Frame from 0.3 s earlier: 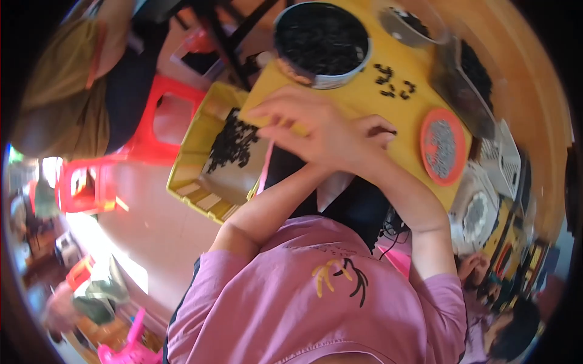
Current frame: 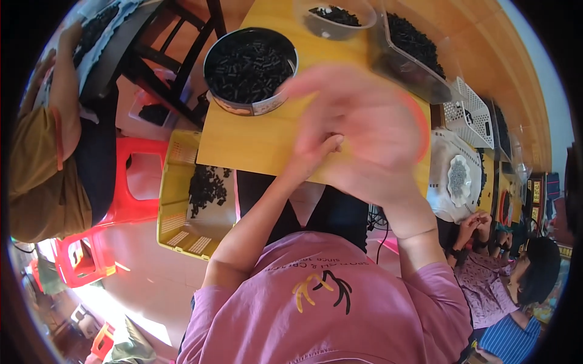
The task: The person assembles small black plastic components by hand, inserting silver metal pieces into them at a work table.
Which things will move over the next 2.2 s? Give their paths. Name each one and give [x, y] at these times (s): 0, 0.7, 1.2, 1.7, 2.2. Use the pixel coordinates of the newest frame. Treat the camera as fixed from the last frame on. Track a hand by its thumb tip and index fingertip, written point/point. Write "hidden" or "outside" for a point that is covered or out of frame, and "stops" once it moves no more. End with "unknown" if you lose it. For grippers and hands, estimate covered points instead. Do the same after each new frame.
small black plastic component: [345, 131] [335, 129] [311, 130] [320, 140] [318, 142]
bunch of small black plastic parts: [329, 84] [329, 84] [316, 81] hidden hidden
left hand: [340, 136]/[341, 127] [334, 135]/[335, 129] [309, 137]/[310, 129] [318, 146]/[318, 138] [316, 148]/[317, 141]
right hand: [332, 179]/[308, 80] [333, 71]/[346, 58] [310, 70]/[321, 55] [292, 92]/[296, 73] [304, 89]/[308, 77]

